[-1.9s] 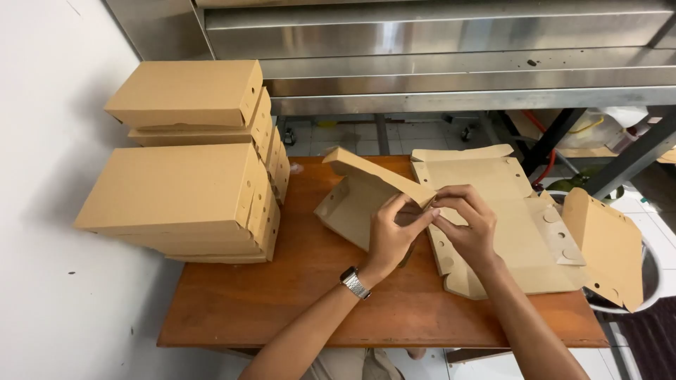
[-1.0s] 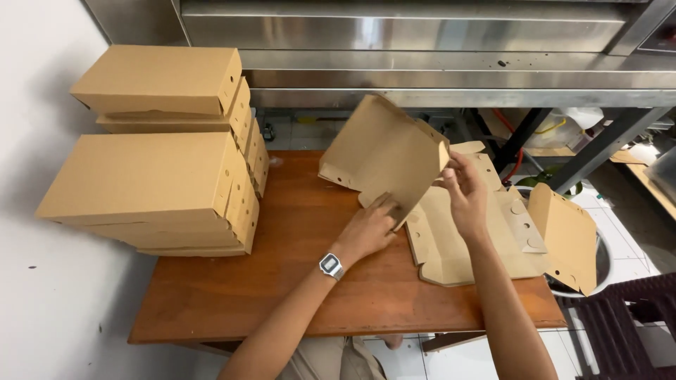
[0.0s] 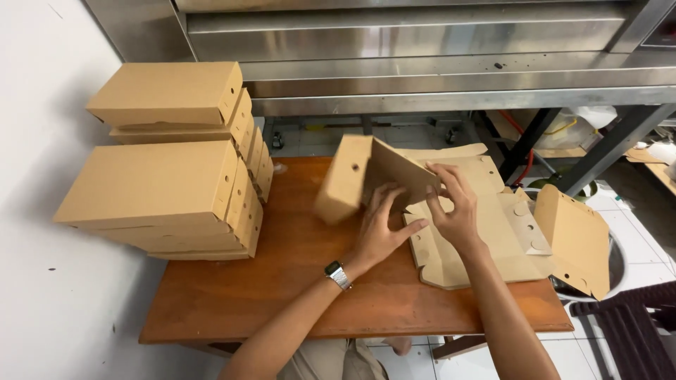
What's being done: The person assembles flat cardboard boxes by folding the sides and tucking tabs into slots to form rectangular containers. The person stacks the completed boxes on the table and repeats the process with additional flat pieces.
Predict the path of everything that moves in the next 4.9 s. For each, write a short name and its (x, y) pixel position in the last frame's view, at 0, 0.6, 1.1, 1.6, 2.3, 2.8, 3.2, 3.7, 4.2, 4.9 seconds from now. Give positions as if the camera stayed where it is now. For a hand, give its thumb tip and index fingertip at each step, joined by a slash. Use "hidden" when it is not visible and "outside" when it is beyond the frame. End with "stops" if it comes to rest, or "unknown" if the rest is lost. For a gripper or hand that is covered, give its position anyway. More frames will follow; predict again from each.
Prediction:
brown cardboard box: (372, 175) (361, 171) (367, 188) (365, 185) (356, 180) (358, 182) (358, 182) (355, 181) stops
left hand: (427, 223)/(406, 188) (418, 207)/(409, 207) (421, 219)/(418, 220) (412, 204)/(409, 199) (405, 200)/(404, 195) (408, 203)/(402, 192) (410, 203)/(406, 190) (406, 200)/(401, 190) (408, 202)/(402, 187) (401, 198)/(399, 185)
right hand: (429, 188)/(428, 164) (418, 208)/(410, 184) (424, 191)/(422, 196) (425, 193)/(424, 201) (417, 194)/(415, 197) (414, 195)/(411, 198) (415, 193)/(413, 193) (409, 194)/(408, 196) stops

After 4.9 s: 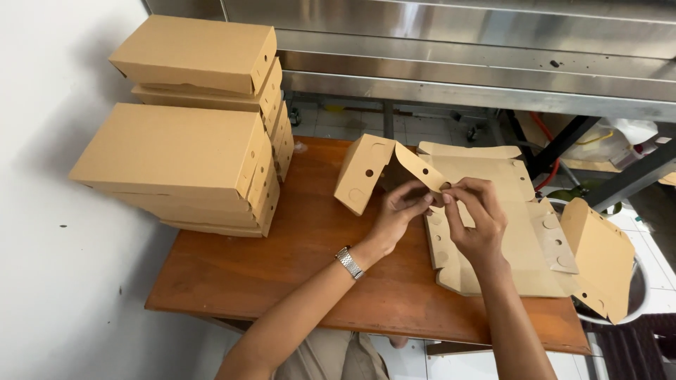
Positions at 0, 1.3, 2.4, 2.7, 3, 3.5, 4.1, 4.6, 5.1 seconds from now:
brown cardboard box: (384, 169) (378, 157) (397, 205) (394, 202) (395, 205) (398, 207) (411, 202) (404, 201) (406, 202)
left hand: (433, 197)/(433, 183) (422, 181)/(412, 175) (360, 161)/(350, 140) (347, 156)/(347, 142) (348, 158)/(351, 145) (351, 163)/(347, 149) (361, 165)/(357, 155) (353, 158)/(345, 143) (354, 166)/(355, 143)
right hand: (450, 191)/(446, 191) (411, 209)/(430, 175) (447, 195)/(468, 174) (441, 198)/(460, 176) (440, 201)/(460, 182) (450, 194)/(469, 177) (367, 166)/(364, 165) (365, 166)/(360, 162) (361, 171)/(361, 168)

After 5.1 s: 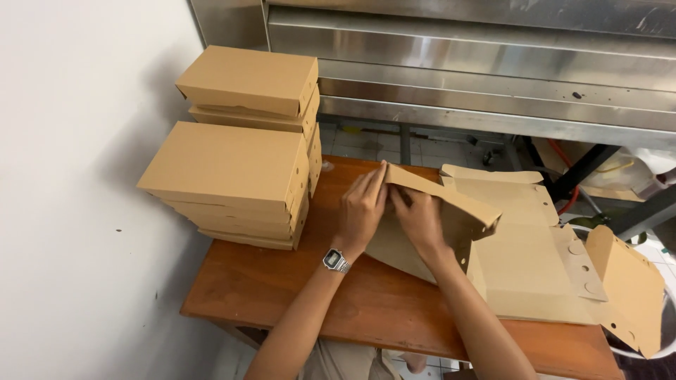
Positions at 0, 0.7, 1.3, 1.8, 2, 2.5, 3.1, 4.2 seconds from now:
brown cardboard box: (435, 220) (408, 214) (412, 196) (416, 193) (425, 179) (427, 194) (425, 181) (431, 223)
left hand: (386, 183)/(389, 162) (361, 177)/(357, 153) (367, 180)/(363, 161) (367, 181)/(365, 165) (369, 176)/(367, 151) (367, 172)/(365, 150) (375, 179)/(375, 198) (405, 198)/(421, 197)
right hand: (392, 189)/(391, 186) (462, 208)/(472, 220) (457, 194)/(459, 180) (460, 196)/(457, 188) (475, 197)/(476, 159) (482, 185)/(481, 160) (502, 182)/(483, 162) (511, 193)/(456, 174)

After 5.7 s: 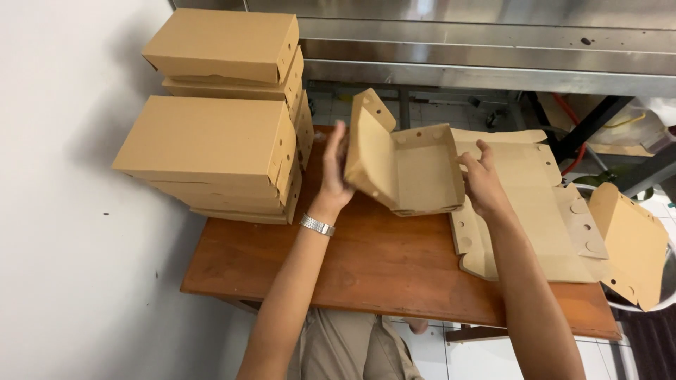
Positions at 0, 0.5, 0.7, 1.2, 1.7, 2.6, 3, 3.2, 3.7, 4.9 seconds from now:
brown cardboard box: (401, 160) (413, 161) (416, 178) (414, 172) (413, 166) (417, 191) (442, 190) (425, 187) (426, 188) (413, 160)
left hand: (346, 121)/(369, 122) (382, 184)/(378, 152) (376, 170)/(364, 159) (375, 152)/(365, 152) (360, 145)/(358, 151) (378, 172)/(368, 161) (423, 151)/(422, 145) (397, 175)/(412, 117) (424, 174)/(419, 127) (410, 167)/(413, 157)
right hand: (459, 161)/(483, 145) (453, 151)/(488, 125) (454, 168)/(459, 153) (462, 160)/(460, 156) (461, 156)/(458, 165) (456, 233)/(451, 166) (448, 170)/(448, 128) (433, 169)/(442, 129) (439, 173)/(440, 161) (409, 194)/(405, 190)

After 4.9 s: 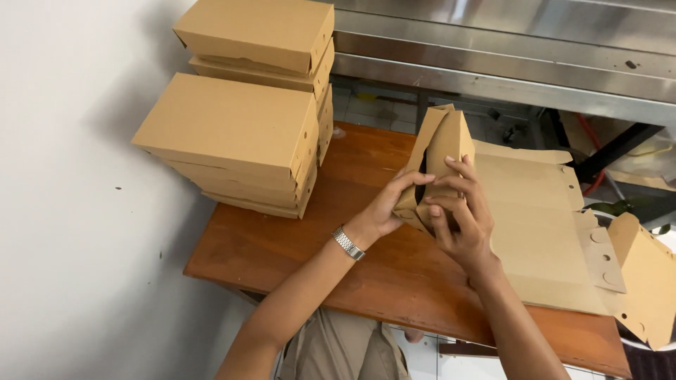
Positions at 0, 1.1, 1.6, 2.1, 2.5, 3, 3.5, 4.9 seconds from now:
brown cardboard box: (437, 169) (452, 172) (478, 200) (447, 161) (446, 158) (462, 160) (454, 169) (474, 165)
left hand: (432, 175)/(435, 165) (438, 152)/(442, 139) (460, 207)/(469, 158) (437, 176)/(427, 145) (426, 159)/(416, 143) (419, 169)/(421, 125) (422, 172)/(374, 115) (436, 187)/(432, 163)
right hand: (432, 204)/(428, 199) (470, 195)/(486, 145) (512, 184)/(524, 132) (486, 164)/(466, 152) (475, 164)/(460, 154) (464, 180)/(487, 143) (465, 195)/(485, 155) (519, 160)/(502, 141)

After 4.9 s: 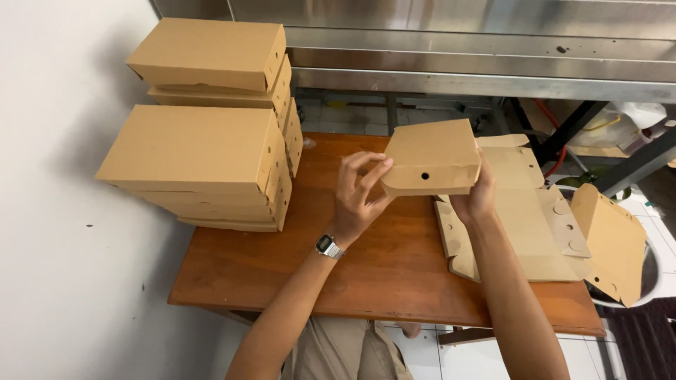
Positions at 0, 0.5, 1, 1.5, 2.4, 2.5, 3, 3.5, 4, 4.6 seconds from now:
brown cardboard box: (433, 158) (446, 141) (452, 142) (447, 145) (449, 143) (447, 163) (137, 10) (142, 115) (146, 137) (154, 140)
left hand: (401, 183)/(391, 162) (364, 164)/(374, 133) (387, 174)/(385, 141) (394, 178)/(378, 145) (402, 201)/(363, 146) (393, 221)/(352, 162) outside/(6, 4) (27, 120)/(50, 116) (129, 179)/(92, 131) (138, 191)/(44, 126)
right hand: (475, 149)/(457, 133) (508, 140)/(500, 119) (513, 173)/(513, 148) (501, 139)/(490, 125) (547, 150)/(506, 147) (540, 148)/(501, 121) (490, 142)/(470, 145) (469, 145)/(457, 149) (463, 148)/(456, 152) (463, 149)/(455, 152)

